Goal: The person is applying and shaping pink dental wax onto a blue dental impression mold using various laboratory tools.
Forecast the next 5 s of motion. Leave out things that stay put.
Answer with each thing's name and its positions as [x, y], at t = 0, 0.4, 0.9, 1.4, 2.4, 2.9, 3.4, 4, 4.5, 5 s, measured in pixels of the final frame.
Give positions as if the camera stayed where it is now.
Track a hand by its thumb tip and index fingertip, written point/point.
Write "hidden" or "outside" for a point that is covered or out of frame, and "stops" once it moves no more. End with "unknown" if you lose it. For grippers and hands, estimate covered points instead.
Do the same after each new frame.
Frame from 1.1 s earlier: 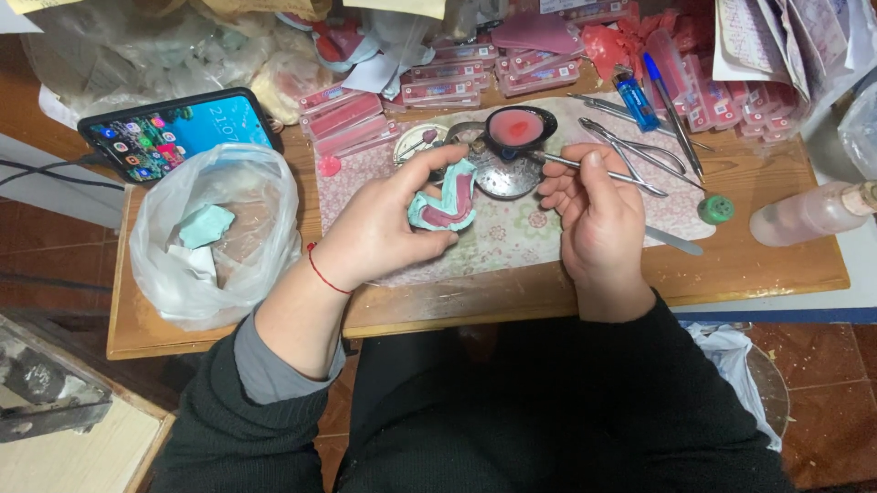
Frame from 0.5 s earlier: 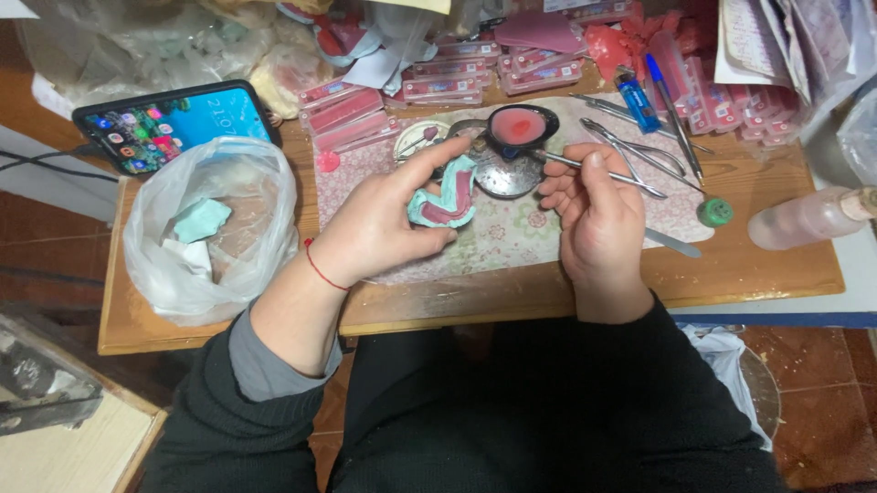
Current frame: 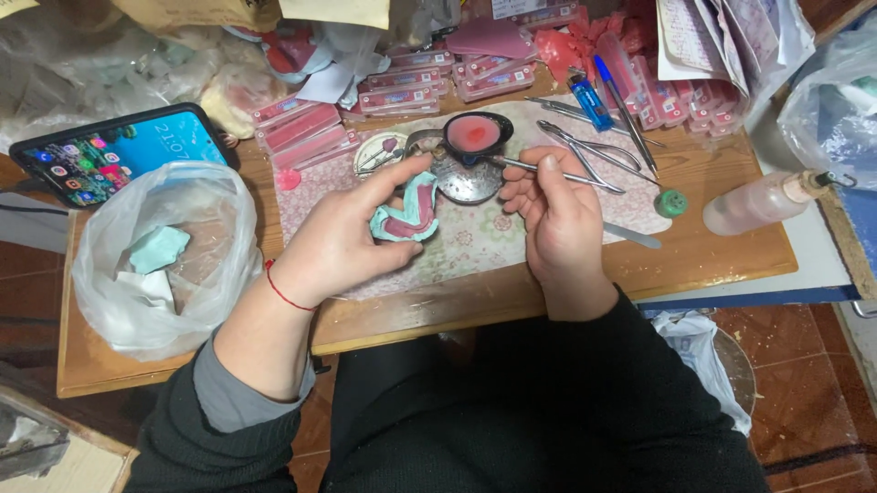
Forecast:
right hand: [552, 159]/[530, 156] [551, 158]/[530, 156] [550, 159]/[527, 158] [547, 159]/[527, 157] [549, 158]/[529, 157] [570, 153]/[550, 157] stops

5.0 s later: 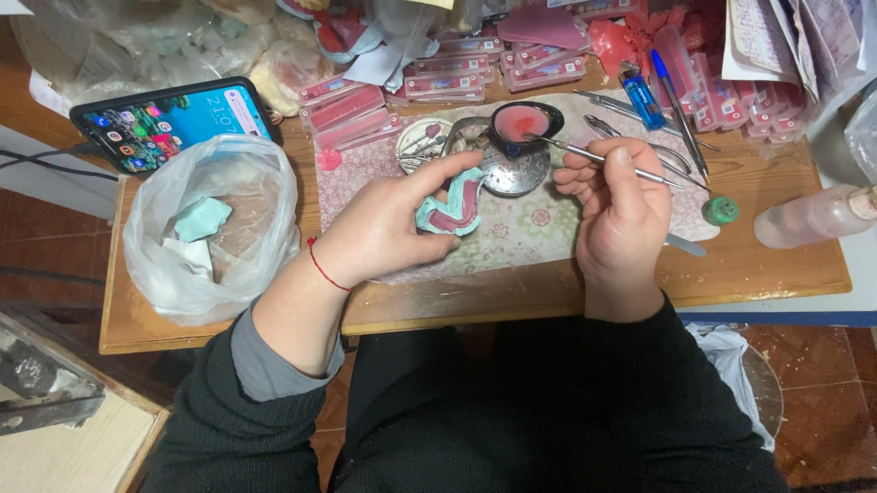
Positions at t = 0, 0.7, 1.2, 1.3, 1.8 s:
metal wax spatula: [607, 163] [608, 174] [556, 209] [557, 206] [548, 216]
right hand: [623, 148]/[602, 147] [620, 163]/[597, 160] [564, 198]/[548, 196] [562, 198]/[547, 195] [552, 207]/[539, 205]

